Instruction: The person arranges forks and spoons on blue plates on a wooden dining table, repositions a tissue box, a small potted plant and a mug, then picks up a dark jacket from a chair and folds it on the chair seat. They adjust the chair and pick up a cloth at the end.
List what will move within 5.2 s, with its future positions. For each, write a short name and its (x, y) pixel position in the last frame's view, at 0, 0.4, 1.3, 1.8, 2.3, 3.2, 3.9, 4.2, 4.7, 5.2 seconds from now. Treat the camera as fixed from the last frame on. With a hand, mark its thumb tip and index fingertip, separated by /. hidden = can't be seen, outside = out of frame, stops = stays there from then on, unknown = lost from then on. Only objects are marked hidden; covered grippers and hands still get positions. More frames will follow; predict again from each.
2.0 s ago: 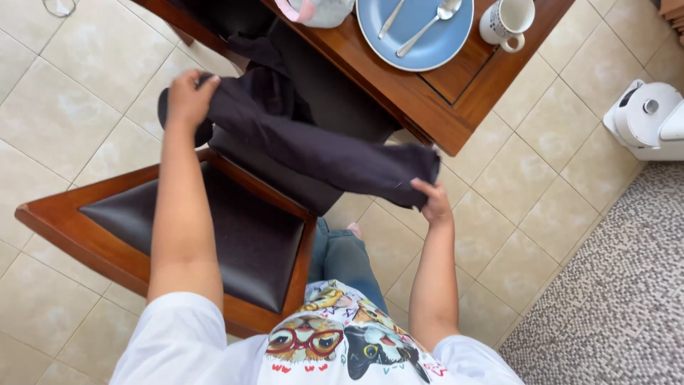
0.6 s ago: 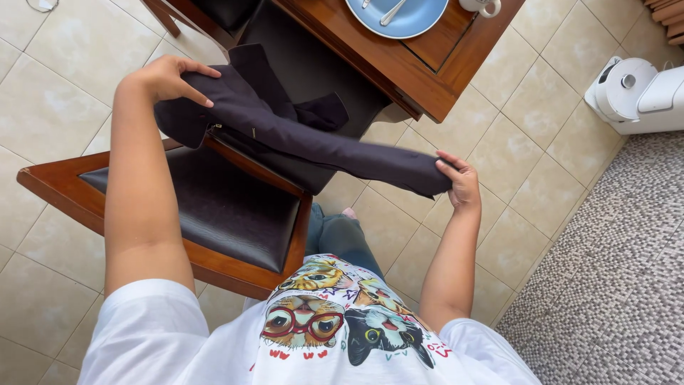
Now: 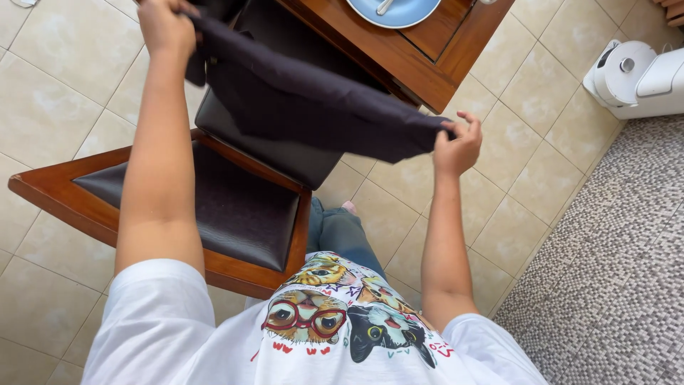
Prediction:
dark jacket: (305, 102) (317, 55) (272, 73) (284, 91) (279, 91) (274, 88) (269, 91) (275, 89) (273, 97) (270, 95)
left hand: (183, 26)/(192, 22) (153, 4)/(155, 9) (177, 37)/(179, 27) (189, 105)/(190, 96) (189, 112)/(187, 109) (263, 112)/(229, 96) (275, 126)/(250, 109) (261, 125)/(250, 113) (220, 119)/(229, 120) (221, 124)/(224, 125)
right hand: (441, 133)/(440, 131) (438, 139)/(440, 134) (395, 125)/(396, 120) (357, 170)/(358, 165) (358, 169)/(357, 163) (313, 108)/(314, 102) (259, 53)/(257, 55) (267, 86)/(258, 78) (343, 141)/(337, 133) (299, 133)/(304, 109)

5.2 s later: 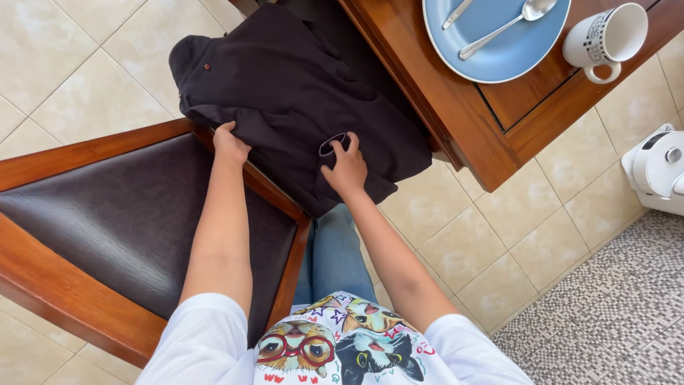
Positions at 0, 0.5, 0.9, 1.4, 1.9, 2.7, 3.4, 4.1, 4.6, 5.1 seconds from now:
dark jacket: (299, 107) (302, 109) (308, 106) (305, 108) (304, 101) (317, 107) (309, 115) (310, 103) (307, 112) (307, 113)
left hand: (233, 123)/(236, 123) (229, 125)/(226, 118) (223, 117)/(222, 122) (216, 111)/(213, 112) (243, 112)/(234, 93) (317, 95)/(324, 74) (335, 71)/(330, 56) (315, 27)/(303, 4) (290, 19)/outside (248, 28)/(246, 11)
right hand: (323, 165)/(336, 140) (408, 164)/(413, 151) (399, 179)/(400, 172) (387, 192)/(390, 189) (309, 155)/(310, 132) (357, 118)/(366, 95) (374, 133)/(374, 138) (391, 157)/(398, 153) (413, 162)/(413, 156) (426, 169)/(425, 161)

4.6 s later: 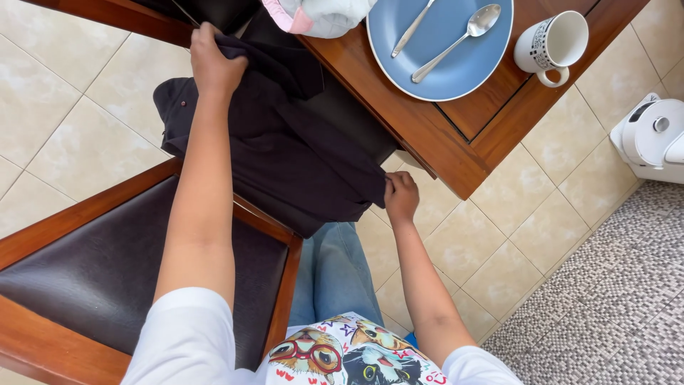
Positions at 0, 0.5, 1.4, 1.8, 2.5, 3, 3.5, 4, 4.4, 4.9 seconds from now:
dark jacket: (276, 144) (276, 145) (274, 154) (261, 149) (264, 154) (260, 156) (268, 157) (270, 153) stops
left hand: (246, 59)/(222, 43) (207, 73)/(203, 57) (200, 169)/(202, 143) (206, 153)/(209, 152) (209, 149)/(185, 125) (198, 153)/(174, 139) (190, 157)/(195, 137) (204, 135)/(211, 118) (209, 131)/(204, 116) (231, 133)/(211, 133)
right hand: (388, 178)/(388, 172) (402, 183)/(399, 175) (312, 163)/(308, 161) (248, 139)/(251, 143) (292, 160)/(300, 151) (251, 210)/(264, 210) (350, 193)/(351, 193) (351, 212)/(353, 209) (376, 211)/(383, 211) (385, 189)/(385, 186)

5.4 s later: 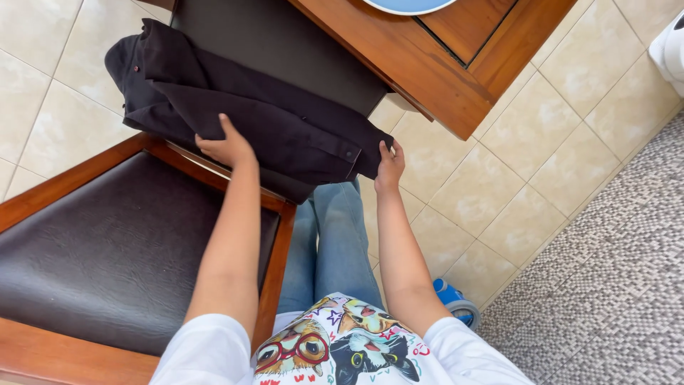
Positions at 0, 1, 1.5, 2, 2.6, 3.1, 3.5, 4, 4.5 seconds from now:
dark jacket: (251, 115) (250, 124) (271, 128) (259, 132) (255, 131) (253, 132) (240, 132) (239, 124) (247, 121)
left hand: (223, 115)/(197, 133) (333, 170)/(320, 186) (367, 178)/(363, 176) (336, 194)/(318, 191) (340, 211)/(323, 196) (353, 205)/(328, 190) (327, 195)/(306, 208) (183, 70)/(166, 68) (174, 68)/(147, 65)
right hand: (382, 144)/(387, 139) (354, 140)/(374, 123) (394, 150)/(398, 149) (333, 141)/(333, 125) (275, 110)/(284, 106) (203, 79)/(207, 70) (213, 95)/(219, 82) (293, 131)/(292, 125) (307, 144)/(312, 140)

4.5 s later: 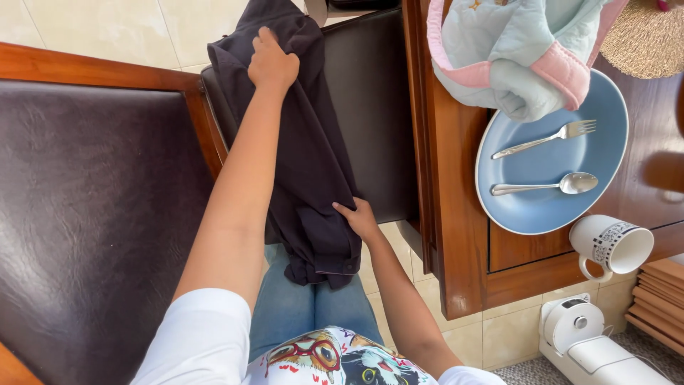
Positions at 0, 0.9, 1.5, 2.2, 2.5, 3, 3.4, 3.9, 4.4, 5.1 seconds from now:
dark jacket: (302, 144) (302, 139) (299, 142) (298, 149) (298, 153) (292, 161) (286, 161) (276, 134) (279, 123) (289, 138)
left hand: (286, 56)/(268, 33) (297, 47)/(291, 32) (304, 155)/(271, 140) (298, 260)/(293, 248) (299, 267)/(278, 247) (295, 277)/(301, 267) (284, 269)/(282, 233) (270, 209)/(268, 193) (242, 171)/(253, 181) (260, 191)/(259, 197)
right hand: (333, 204)/(335, 200) (341, 209)/(342, 205) (342, 228)/(350, 223) (351, 245)/(366, 232) (349, 253)/(368, 231) (357, 262)/(344, 232) (355, 241)/(344, 224) (327, 217)/(323, 184) (323, 156)/(325, 147) (336, 179)/(346, 179)

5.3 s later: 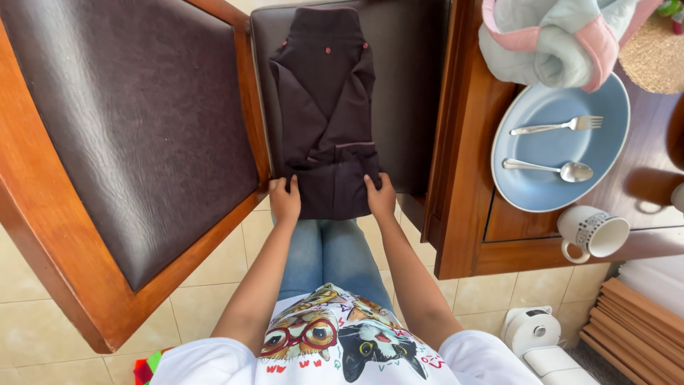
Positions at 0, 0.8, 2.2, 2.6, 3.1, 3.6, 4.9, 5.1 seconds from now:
dark jacket: (326, 123) (326, 128) (334, 129) (333, 108) (332, 112) (331, 111) (349, 104) (358, 120)
left hand: (296, 177)/(288, 180) (288, 155)/(282, 158) (295, 167)/(295, 155) (290, 112)/(290, 125) (293, 104)/(287, 109) (288, 107)/(288, 111) (309, 103)/(301, 85) (320, 103)/(320, 83)
right hand: (367, 174)/(375, 172) (372, 155)/(378, 155) (366, 168)/(372, 150) (371, 124)/(378, 124) (376, 109)/(378, 116) (373, 111)/(377, 119) (391, 109)/(400, 114) (396, 134)/(400, 140)

